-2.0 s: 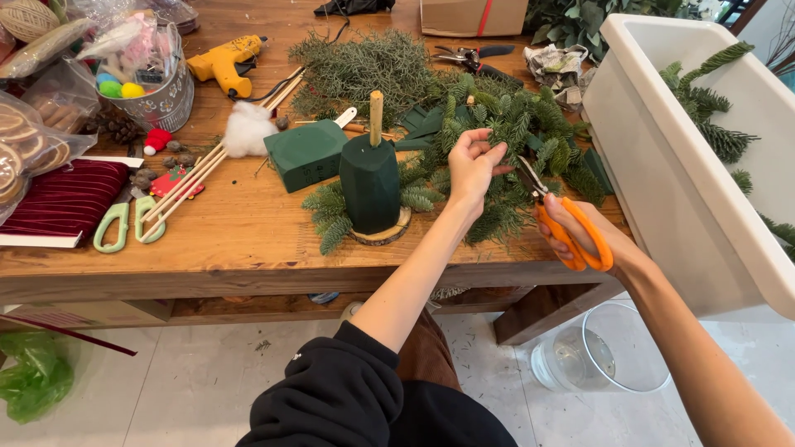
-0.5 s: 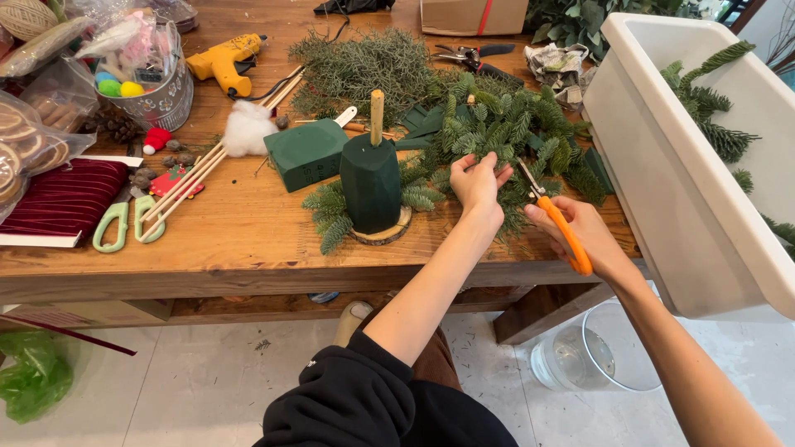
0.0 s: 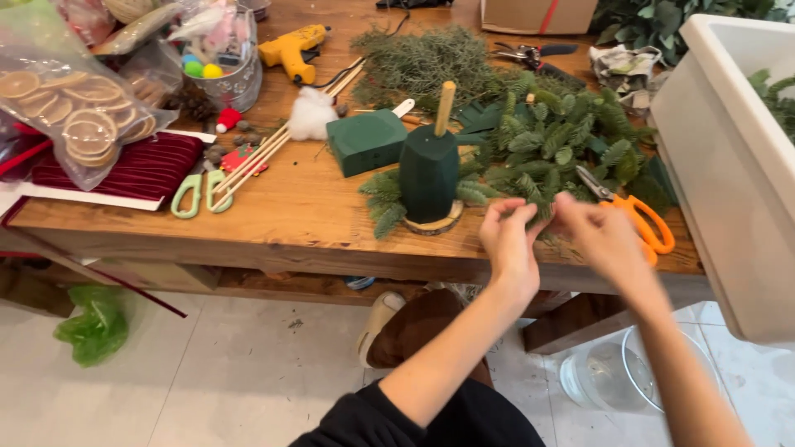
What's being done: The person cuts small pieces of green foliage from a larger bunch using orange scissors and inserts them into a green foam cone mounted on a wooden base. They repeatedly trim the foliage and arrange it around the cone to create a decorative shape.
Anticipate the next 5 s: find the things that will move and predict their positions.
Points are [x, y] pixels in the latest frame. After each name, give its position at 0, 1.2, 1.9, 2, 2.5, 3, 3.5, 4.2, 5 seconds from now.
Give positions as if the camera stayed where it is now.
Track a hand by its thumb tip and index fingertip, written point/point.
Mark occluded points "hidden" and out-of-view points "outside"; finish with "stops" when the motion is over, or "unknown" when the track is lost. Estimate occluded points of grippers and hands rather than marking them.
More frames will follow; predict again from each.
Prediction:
small fir sprig: [538, 205] [415, 251] [419, 249] [419, 248] [410, 245] [418, 241] [417, 238] [406, 240] [416, 245]
left hand: [532, 209]/[522, 208] [334, 202]/[335, 200] [464, 158]/[427, 95] [465, 158]/[427, 95] [462, 155]/[429, 98] [462, 156]/[432, 102] [460, 157]/[432, 105] [426, 155]/[392, 111] [437, 252]/[407, 234]
right hand: [557, 197]/[543, 226] [409, 230]/[410, 238] [419, 230]/[412, 236] [421, 228]/[413, 233] [412, 228]/[404, 243] [421, 232]/[417, 228] [419, 226]/[415, 226] [405, 222]/[413, 240] [485, 231]/[485, 214]

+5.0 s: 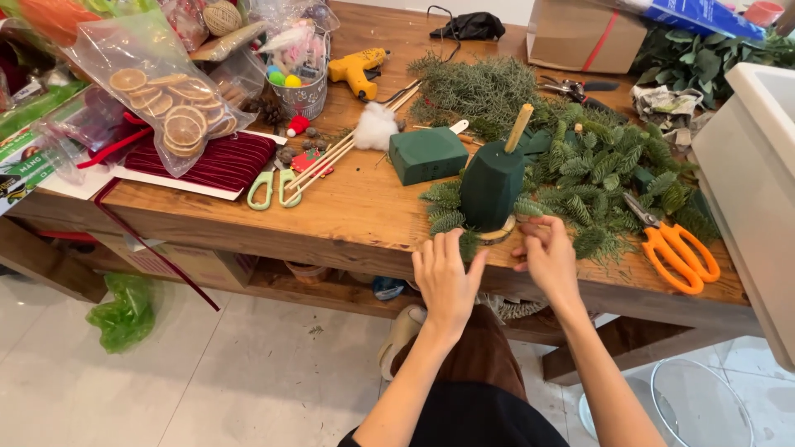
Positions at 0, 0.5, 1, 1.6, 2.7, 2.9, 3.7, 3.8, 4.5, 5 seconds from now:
small fir sprig: [468, 245] [434, 226] [435, 222] [440, 225] hidden hidden [427, 232] [426, 233] [436, 233] [436, 233]
left hand: [487, 254]/[461, 233] [443, 228]/[436, 222] [444, 224]/[441, 222] [446, 222]/[445, 222] [446, 225]/[446, 222] [450, 225]/[449, 221] [434, 240]/[435, 231] [433, 239]/[434, 232] [564, 262]/[569, 250] [607, 250]/[605, 220]
right hand: [531, 240]/[530, 224] [507, 239]/[526, 228] [492, 214]/[517, 170] [484, 218]/[504, 177] [483, 216]/[503, 176] [487, 217]/[505, 179] [493, 218]/[508, 181] [494, 218]/[508, 181] [662, 246]/[656, 254] [665, 274]/[682, 235]

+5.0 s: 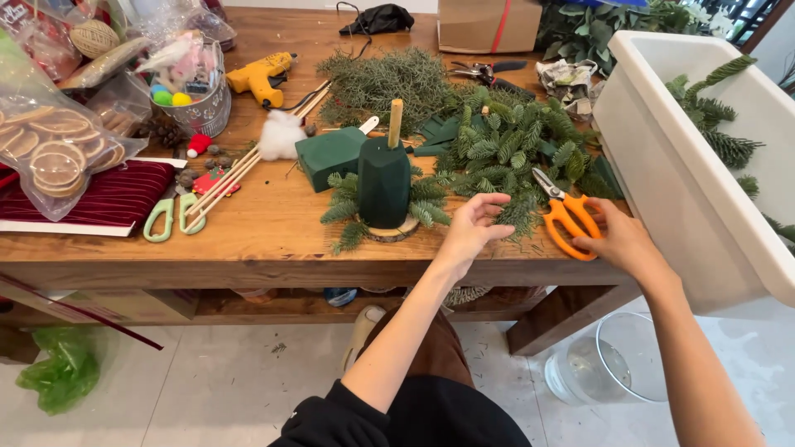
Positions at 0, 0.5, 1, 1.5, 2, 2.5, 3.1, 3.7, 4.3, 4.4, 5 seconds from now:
orange scissors: [568, 217] [585, 199] [571, 236] [568, 234] [571, 224] [587, 220] [582, 219] [580, 219] [580, 222] stops
small fir sprig: [509, 214] [506, 189] [513, 182] [515, 188] [503, 172] [503, 159] [502, 160] [501, 157] [500, 160] [500, 159] [514, 172]
left hand: [513, 229]/[509, 200] [513, 177]/[487, 169] [513, 166]/[491, 171] [515, 174]/[507, 178] [509, 174]/[505, 170] [514, 172]/[505, 165] [513, 177]/[505, 173] [520, 165]/[507, 168] [513, 170]/[504, 167] [518, 172]/[503, 175] [523, 181]/[505, 173]
right hand: [573, 242]/[585, 202] [563, 208]/[571, 184] [541, 247]/[560, 220] [536, 241]/[557, 223] [539, 230]/[557, 217] [549, 216]/[577, 221] [544, 220]/[565, 224] [545, 208]/[566, 217] [548, 216]/[562, 224] [549, 214]/[569, 221] [544, 225]/[576, 219]

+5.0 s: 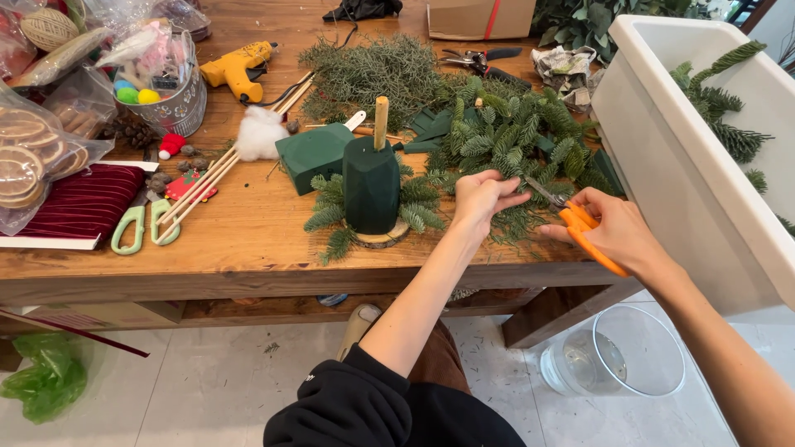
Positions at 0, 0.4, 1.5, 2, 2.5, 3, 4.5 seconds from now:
orange scissors: [579, 230] [589, 227] [585, 208] [583, 205] [571, 203] [496, 240] [496, 240]
small fir sprig: [508, 170] [494, 153] [496, 155] [493, 153] [495, 154] [511, 200] [350, 249]
left hand: [518, 182]/[499, 172] [507, 171]/[507, 165] [515, 170]/[508, 166] [512, 171]/[508, 165] [498, 161]/[500, 158] [514, 207]/[485, 160] [357, 259]/[354, 260]
right hand: [540, 230]/[575, 223] [550, 223]/[572, 228] [549, 207]/[574, 221] [547, 211]/[582, 213] [568, 211]/[577, 187] [532, 205]/[528, 206] [373, 137]/[364, 131]

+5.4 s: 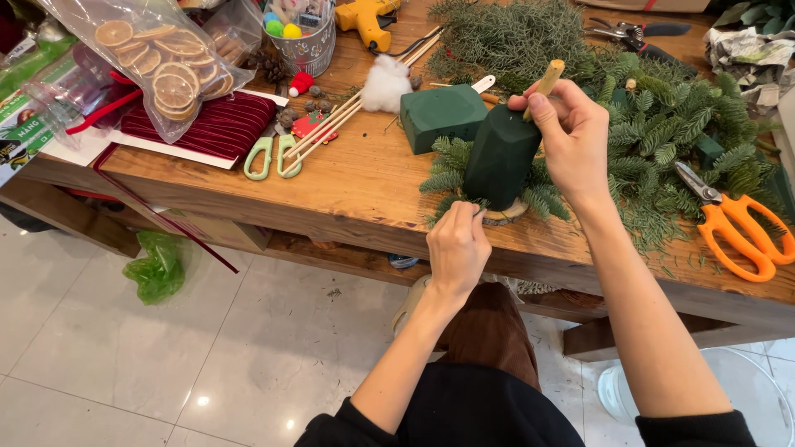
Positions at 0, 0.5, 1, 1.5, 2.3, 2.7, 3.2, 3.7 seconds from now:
orange scissors: [735, 226] [735, 226] [735, 226] outside outside outside outside outside
long fir sprig: hidden hidden hidden hidden hidden hidden [717, 157] [755, 132]
left hand: [475, 212]/[477, 219] [436, 238]/[432, 234] [381, 194]/[384, 198] [640, 196]/[646, 188] [644, 142]/[638, 145] [699, 147]/[701, 131] [696, 189]/[704, 161] [726, 144]/[709, 146]
right hand: [530, 95]/[525, 97] [532, 94]/[525, 92] [640, 202]/[632, 195] [709, 253]/[737, 203] [769, 210]/outside [790, 214]/outside outside outside

